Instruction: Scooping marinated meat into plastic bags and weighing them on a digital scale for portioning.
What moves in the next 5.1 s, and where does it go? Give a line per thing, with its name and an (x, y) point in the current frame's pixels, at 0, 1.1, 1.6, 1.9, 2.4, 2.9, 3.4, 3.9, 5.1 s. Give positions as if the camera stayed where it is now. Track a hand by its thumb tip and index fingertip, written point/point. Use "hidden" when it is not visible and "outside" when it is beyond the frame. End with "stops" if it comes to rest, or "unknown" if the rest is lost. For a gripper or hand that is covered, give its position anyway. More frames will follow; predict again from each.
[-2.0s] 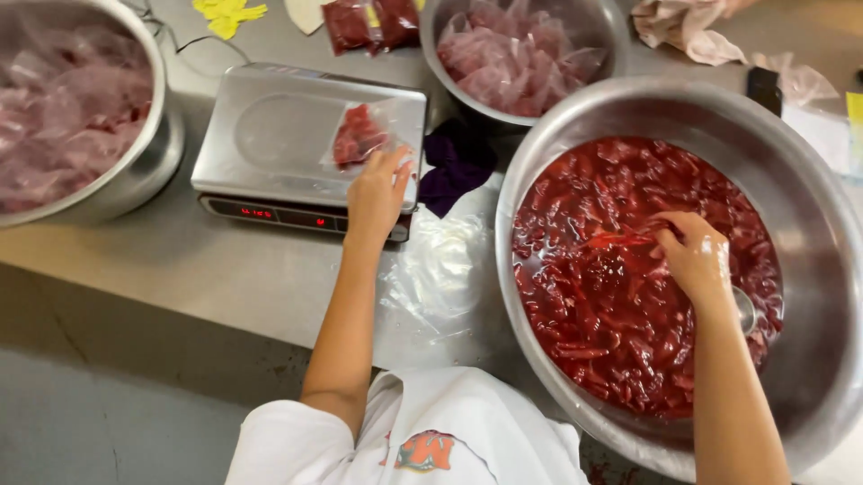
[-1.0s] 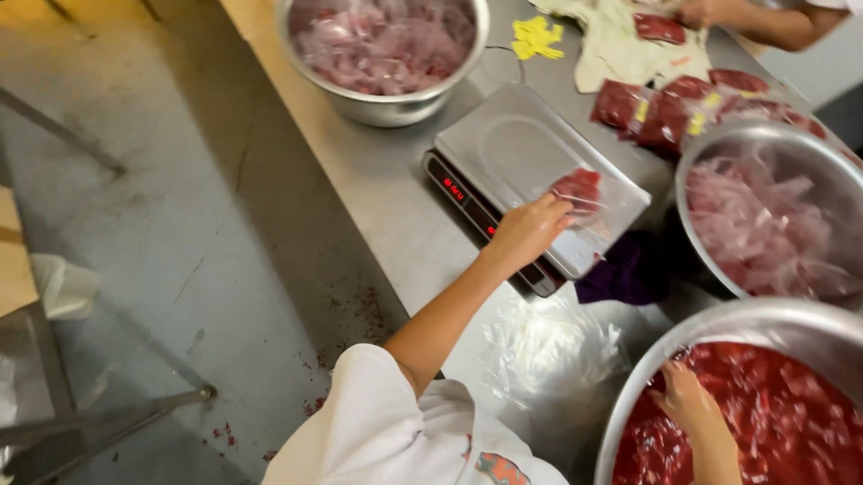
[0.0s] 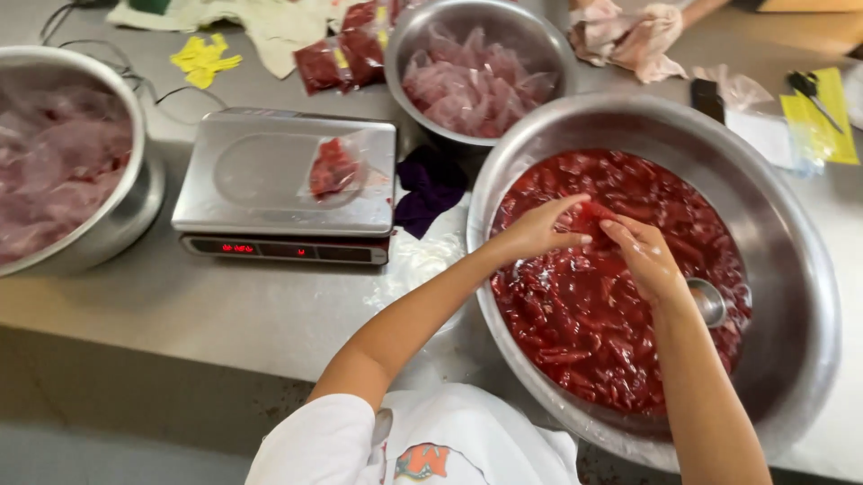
piece of red marinated meat: (591, 218) (565, 252) (565, 239) (563, 237) (560, 238) (565, 226) (560, 218) (549, 215) (562, 238)
left hand: (589, 244)/(590, 196) (565, 239)/(569, 233) (561, 227)/(562, 224) (560, 228)/(564, 225) (562, 226)/(566, 222) (567, 219)/(570, 214) (562, 209)/(562, 206) (548, 202)/(548, 198) (571, 214)/(566, 185)
right hand: (594, 219)/(597, 214) (570, 241)/(563, 235) (561, 234)/(559, 226) (560, 240)/(557, 246) (562, 236)/(557, 244) (566, 226)/(552, 224) (558, 232)/(552, 231) (539, 256)/(538, 247) (594, 217)/(581, 204)

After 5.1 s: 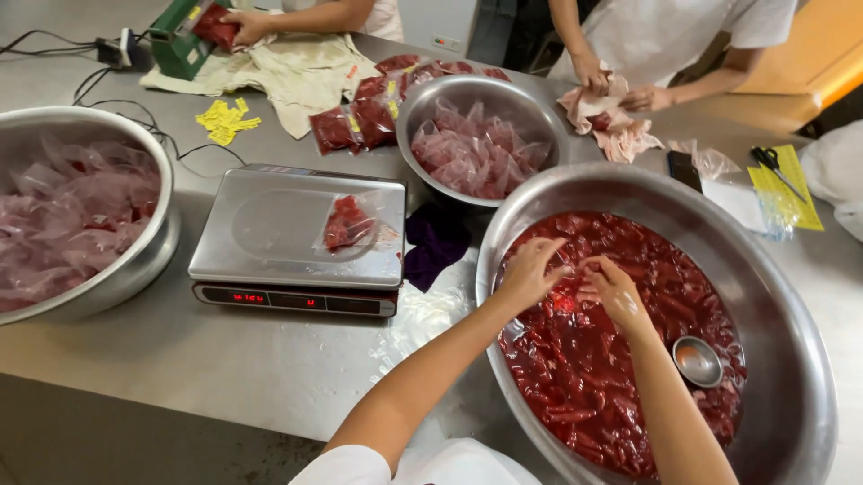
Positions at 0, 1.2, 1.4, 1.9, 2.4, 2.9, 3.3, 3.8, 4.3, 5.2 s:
piece of red marinated meat: (564, 292) (561, 306) (561, 305) (569, 305) (569, 313) (567, 310) (569, 311) (576, 308) (587, 298) (628, 294)
left hand: (571, 269)/(565, 242) (562, 303)/(565, 302) (561, 292)/(562, 289) (562, 290)/(565, 279) (562, 304)/(566, 307) (559, 299)/(561, 305) (568, 303)/(561, 306) (566, 297)/(565, 301) (574, 297)/(579, 296) (568, 315)/(565, 286)
right hand: (593, 273)/(581, 260) (553, 318)/(556, 289) (560, 304)/(566, 290) (573, 302)/(570, 316) (569, 308)/(562, 304) (572, 301)/(576, 312) (564, 309)/(559, 299) (584, 310)/(575, 308) (600, 291)/(592, 293) (636, 286)/(637, 280)

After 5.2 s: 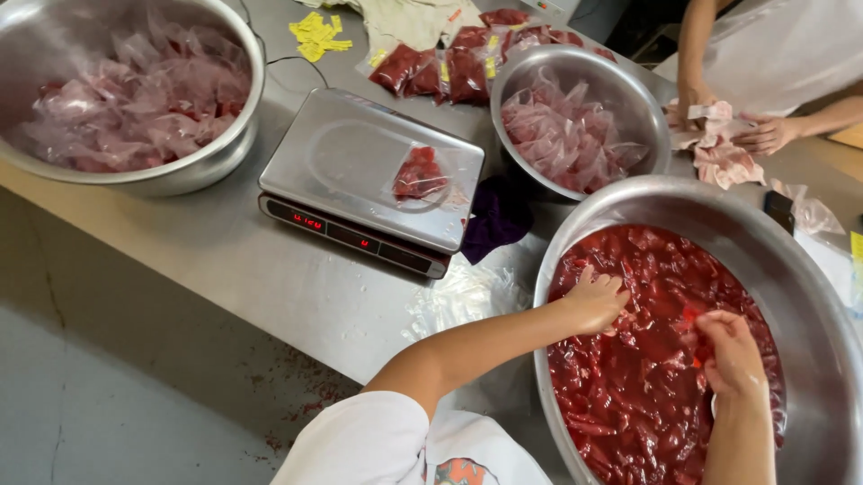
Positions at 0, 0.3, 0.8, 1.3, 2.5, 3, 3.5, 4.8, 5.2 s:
clear plastic bag of meat: (421, 175) (421, 175) (412, 174) (643, 256) (390, 169) (392, 174) (393, 168) (653, 290) (650, 285)
small metal cup: (736, 414) (736, 414) (736, 414) (736, 414) (736, 414) (736, 414) (729, 411) (654, 329) (649, 332)
piece of red marinated meat: (694, 330) (676, 324) (699, 323) (743, 300) hidden hidden hidden hidden hidden
left hand: (613, 331)/(620, 301) (543, 175)/(555, 183) (444, 155)/(452, 149) (675, 218)/(670, 215) (431, 162)/(440, 159) (433, 162)/(444, 156) (438, 146)/(444, 139) (682, 268)/(672, 266) (677, 259)/(662, 260)
right hand: (701, 324)/(704, 318) (695, 342)/(683, 314) (719, 329)/(705, 314) (758, 313)/(762, 297) (699, 389)/(681, 357) unknown

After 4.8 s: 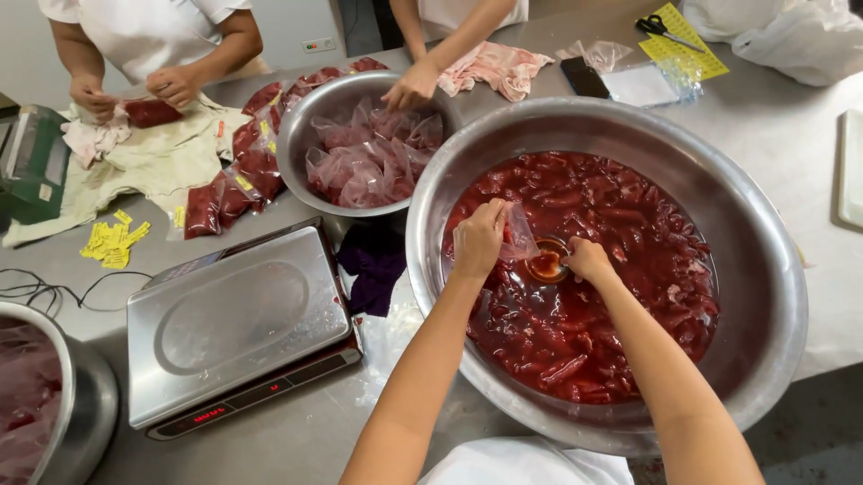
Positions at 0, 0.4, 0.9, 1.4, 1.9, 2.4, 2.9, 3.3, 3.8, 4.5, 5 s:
clear plastic bag of meat: (514, 237) (508, 235) (503, 233) (502, 231) (502, 231) (504, 242) (506, 251) (507, 248) (511, 245) (493, 246) (262, 280)
small metal cup: (546, 260) (547, 262) (554, 252) (555, 252) (559, 252) (548, 232) (539, 204) (521, 200) (541, 231) (566, 268) (566, 268)
left hand: (513, 209)/(507, 212) (503, 205)/(497, 212) (496, 204)/(490, 212) (492, 203)/(489, 213) (491, 204)/(487, 213) (497, 208)/(494, 215) (499, 214)/(498, 223) (499, 214)/(498, 224) (503, 217)/(506, 221) (466, 210)/(473, 212) (216, 254)/(223, 249)
right hand: (561, 263)/(565, 256) (564, 260)/(565, 253) (575, 248)/(572, 244) (578, 246)/(576, 242) (581, 244)/(577, 241) (573, 223)/(567, 224) (560, 190)/(559, 187) (544, 191)/(544, 185) (531, 268)/(518, 240) (527, 237)/(529, 235) (296, 263)/(296, 264)

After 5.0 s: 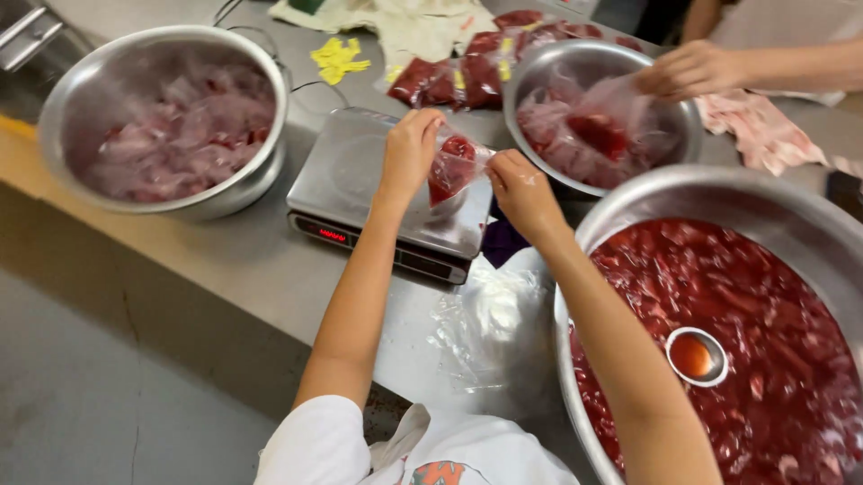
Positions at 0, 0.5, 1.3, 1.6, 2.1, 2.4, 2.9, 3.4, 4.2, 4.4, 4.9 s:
clear plastic bag of meat: (453, 167) (421, 184) (421, 182) (423, 185) (473, 168) (623, 129) (597, 161) (557, 163) hidden hidden hidden
left hand: (437, 121)/(444, 121) (396, 148)/(393, 145) (402, 154)/(396, 152) (402, 158)/(400, 157) (469, 137)/(468, 122) (560, 143)/(549, 134) (551, 148)/(550, 151) (537, 145)/(537, 145) (497, 339)/(501, 312) (494, 319)/(497, 318) (499, 329)/(499, 331)
right hand: (489, 174)/(489, 174) (448, 193)/(458, 146) (430, 191)/(442, 145) (421, 191)/(438, 139) (476, 153)/(471, 150) (633, 116)/(631, 102) (629, 135)/(619, 133) (564, 182)/(553, 181) (720, 393)/(709, 386) (705, 405)/(695, 395) (664, 373)/(655, 362)

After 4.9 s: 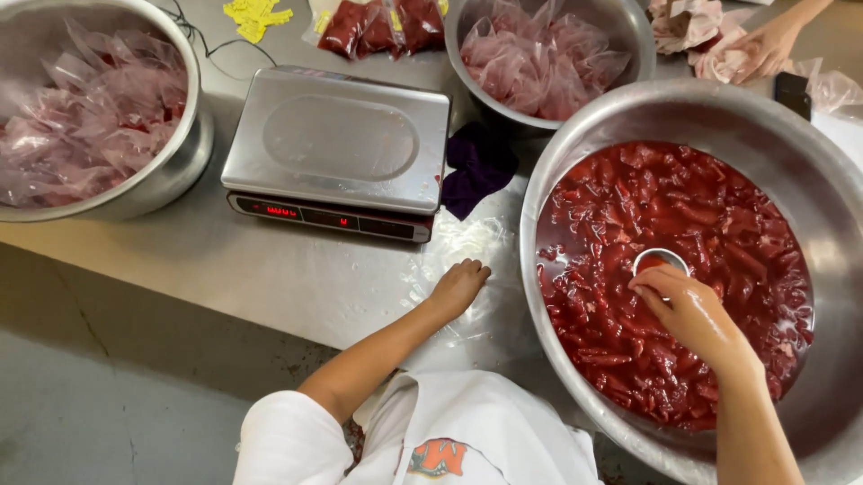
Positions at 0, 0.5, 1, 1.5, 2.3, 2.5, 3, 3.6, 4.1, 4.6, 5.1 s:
small metal cup: (659, 268) (659, 268) (659, 268) (659, 268) (659, 268) (659, 268) (659, 268) (700, 281) (733, 283) stops
empty clear plastic bag: (472, 256) (462, 248) (466, 214) (483, 218) (525, 159) (575, 142) (615, 196) (621, 183) (625, 173) (621, 179) (615, 191)
handful of red marinated meat: hidden hidden hidden hidden hidden hidden hidden hidden hidden (627, 249) (673, 236)
left hand: (477, 281)/(476, 283) (467, 241)/(476, 245) (388, 181)/(392, 177) (498, 221)/(499, 212) (515, 136)/(525, 127) (568, 145)/(574, 135) (623, 156)/(639, 147) (610, 150)/(632, 143) (620, 144)/(627, 133) (621, 149)/(627, 137) (623, 160)/(629, 148)
right hand: (639, 296)/(630, 287) (532, 233)/(521, 220) (523, 210)/(530, 206) (495, 194)/(495, 214) (546, 178)/(564, 172) (551, 183)/(552, 178) (627, 199)/(620, 185) (722, 284)/(728, 272) (579, 227)/(593, 204) (635, 248)/(629, 227) (686, 250)/(677, 224)

